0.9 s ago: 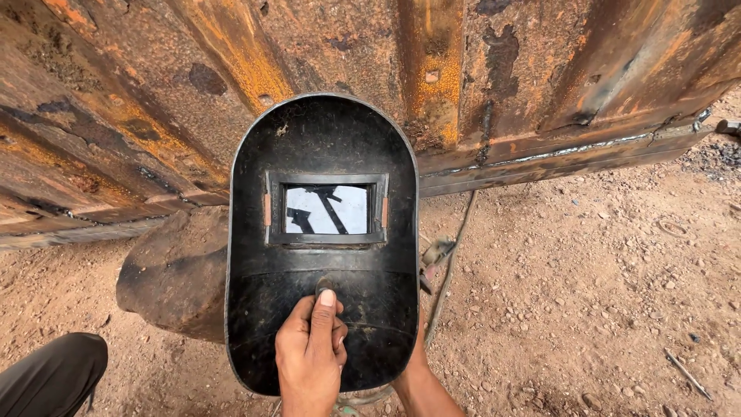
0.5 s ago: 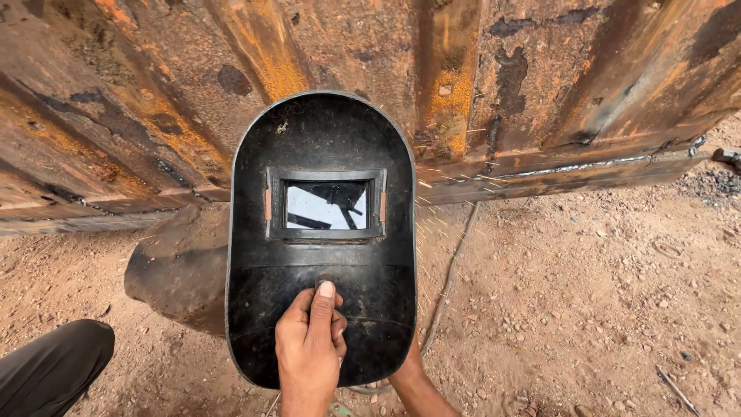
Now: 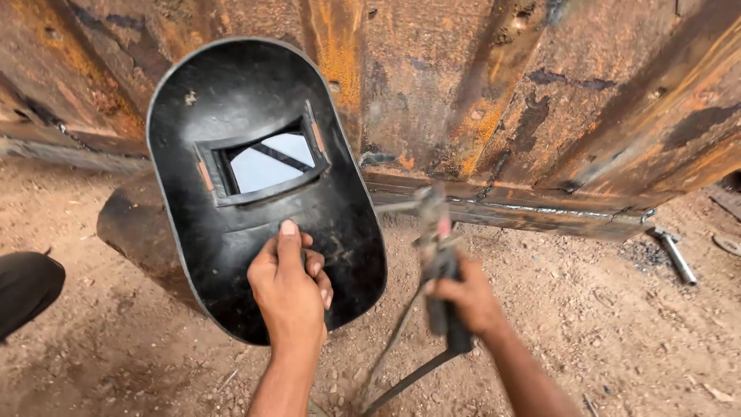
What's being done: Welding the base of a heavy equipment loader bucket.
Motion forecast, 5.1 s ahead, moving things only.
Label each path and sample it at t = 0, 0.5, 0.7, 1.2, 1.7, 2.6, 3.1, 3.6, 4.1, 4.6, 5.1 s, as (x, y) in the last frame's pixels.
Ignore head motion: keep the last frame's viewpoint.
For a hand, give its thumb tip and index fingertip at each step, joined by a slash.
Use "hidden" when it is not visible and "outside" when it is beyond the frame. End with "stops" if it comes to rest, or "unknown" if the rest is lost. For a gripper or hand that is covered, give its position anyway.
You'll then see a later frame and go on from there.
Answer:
black handheld welding shield: (266, 192) (292, 190) (292, 187) (307, 196) (311, 196) (305, 194) (285, 196) (285, 184) (300, 186) (365, 193) (447, 218)
welding electrode holder with rod and cable: (441, 269) (574, 226) (534, 291) (565, 236) (563, 238) (545, 273) (500, 284) (461, 313) (467, 294) (479, 295) (484, 292)
left hand: (287, 225)/(310, 247) (304, 228)/(327, 255) (304, 226)/(328, 253) (316, 228)/(336, 254) (322, 229)/(341, 256) (316, 235)/(336, 264) (300, 228)/(326, 254) (302, 224)/(329, 254) (313, 231)/(337, 260) (366, 243)/(381, 273) (431, 264)/(437, 298)
right hand: (432, 287)/(436, 258) (568, 216)/(557, 216) (525, 275)/(526, 278) (563, 230)/(542, 231) (562, 234)/(545, 235) (535, 263)/(535, 267) (483, 321)/(481, 273) (473, 335)/(459, 290) (475, 315)/(469, 269) (477, 309)/(475, 272) (484, 314)/(491, 283)

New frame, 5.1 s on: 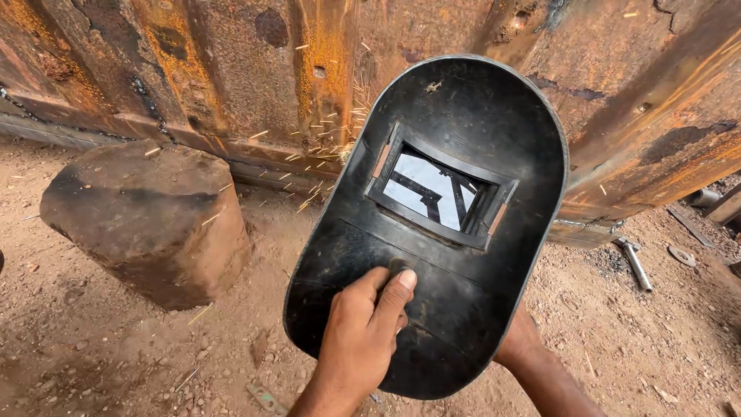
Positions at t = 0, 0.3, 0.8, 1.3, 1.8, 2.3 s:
black handheld welding shield: (426, 227) (426, 229) (328, 185) (289, 172) (295, 179) (381, 204)
welding electrode holder with rod and cable: (452, 301) (455, 300) (461, 297) (442, 306) (438, 298) (470, 311)
left hand: (408, 272)/(410, 306) (410, 272)/(412, 308) (334, 241)/(350, 273) (300, 225)/(322, 258) (304, 229)/(324, 261) (370, 258)/(380, 291)
right hand: (450, 323)/(459, 293) (449, 321)/(459, 300) (461, 313)/(465, 278) (448, 325)/(446, 280) (448, 322)/(443, 273) (446, 313)/(456, 295)

